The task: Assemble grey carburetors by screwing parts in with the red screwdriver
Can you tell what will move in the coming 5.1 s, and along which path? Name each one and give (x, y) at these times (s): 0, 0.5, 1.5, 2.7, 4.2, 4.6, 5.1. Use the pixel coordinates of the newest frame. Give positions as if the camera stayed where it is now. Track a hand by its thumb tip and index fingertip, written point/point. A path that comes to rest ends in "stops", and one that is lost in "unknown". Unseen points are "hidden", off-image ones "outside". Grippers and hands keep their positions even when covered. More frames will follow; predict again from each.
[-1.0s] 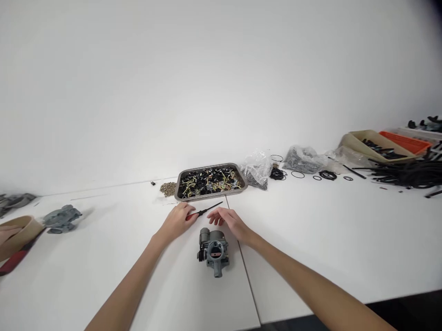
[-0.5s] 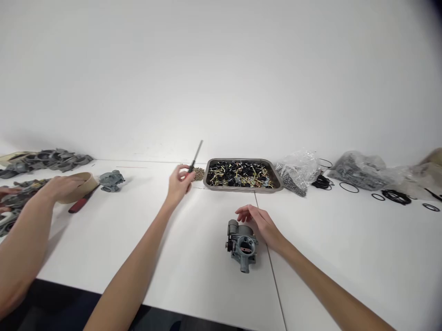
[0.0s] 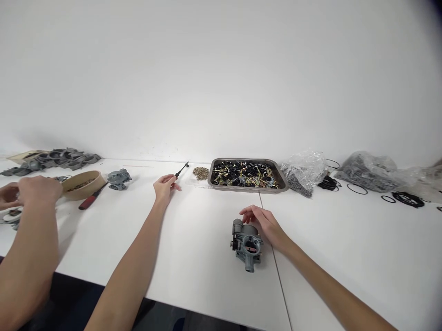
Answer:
red-handled screwdriver: (176, 176) (177, 178) (167, 175) (165, 177) (170, 177) stops
round brass valve plate: hidden hidden hidden (261, 183) (251, 239) (251, 243) (250, 247)
left hand: (177, 178)/(174, 176) (176, 178)/(174, 178) (164, 175)/(161, 176) (158, 174)/(160, 173) (163, 174)/(161, 178) stops
right hand: (252, 205)/(241, 215) (251, 206)/(240, 216) (250, 207)/(241, 216) (263, 186)/(264, 184) (250, 236)/(245, 242) (251, 247)/(242, 240) (247, 246)/(238, 234)

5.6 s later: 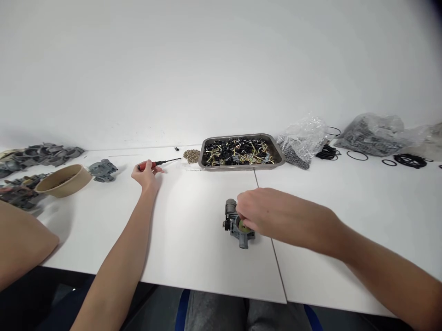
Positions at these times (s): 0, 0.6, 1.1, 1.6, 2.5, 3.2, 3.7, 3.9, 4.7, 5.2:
right hand: (255, 219)/(259, 227) (250, 214)/(254, 219) (246, 220)/(243, 214) (265, 234)/(255, 242) (251, 215)/(247, 215) (249, 215)/(246, 213) (249, 216)/(257, 226) (247, 215)/(254, 225) (242, 220)/(245, 214) (249, 191)/(253, 195)

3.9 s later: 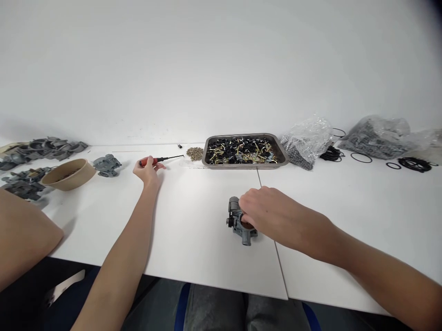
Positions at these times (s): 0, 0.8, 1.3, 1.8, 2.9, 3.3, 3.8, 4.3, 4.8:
red-handled screwdriver: (160, 159) (159, 160) (159, 153) (220, 169) (222, 170) (224, 169) (211, 140) (224, 159) (226, 166)
small brass screw: hidden hidden hidden (255, 181) (259, 182) (262, 180) (255, 176) (247, 190) (244, 197)
left hand: (153, 157)/(150, 160) (153, 157)/(150, 160) (152, 150)/(149, 154) (212, 161)/(209, 163) (215, 163)/(214, 165) (218, 163)/(216, 163) (205, 123)/(202, 128) (241, 142)/(234, 153) (216, 150)/(229, 159)
right hand: (251, 213)/(258, 223) (245, 218)/(249, 212) (253, 189)/(256, 194) (257, 188)/(258, 181) (261, 183)/(265, 177) (262, 181)/(266, 177) (268, 238)/(245, 187) (236, 230)/(225, 221) (237, 232)/(227, 222)

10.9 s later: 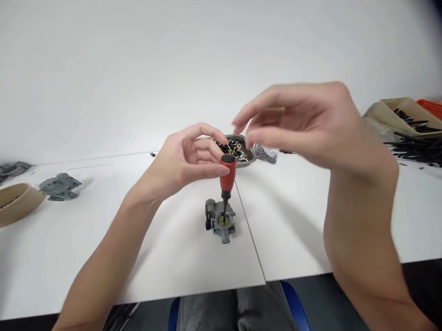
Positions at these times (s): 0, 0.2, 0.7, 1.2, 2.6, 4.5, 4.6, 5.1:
left hand: (232, 172)/(229, 147) (228, 174)/(227, 139) (232, 186)/(239, 152) (232, 187)/(244, 145) (246, 198)/(245, 178) unknown
right hand: (252, 131)/(238, 129) (232, 158)/(217, 166) (210, 166)/(225, 167) (222, 163)/(215, 172) (224, 244)/(225, 199) (264, 259)/(260, 252) (264, 261)/(259, 255) (267, 254)/(260, 248)

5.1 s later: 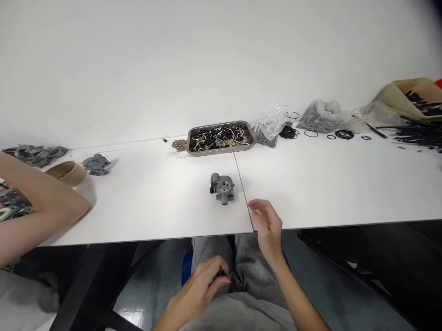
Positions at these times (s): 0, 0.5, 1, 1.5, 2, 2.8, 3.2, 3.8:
red-handled screwdriver: hidden (184, 167) (201, 147) (212, 157) (214, 155) (229, 163) (227, 164) (177, 157)
left hand: (224, 274)/(225, 279) (181, 180)/(187, 161) (201, 133)/(197, 127) (218, 152)/(215, 144) (220, 150)/(218, 142) (244, 128)/(226, 154) (241, 130)/(212, 149) (167, 151)/(169, 156)
right hand: (255, 208)/(250, 205) (227, 203)/(222, 172) (224, 208)/(220, 174) (224, 207)/(220, 174) (224, 207)/(220, 174) (224, 206)/(221, 176) (226, 205)/(221, 175) (221, 196)/(219, 184)

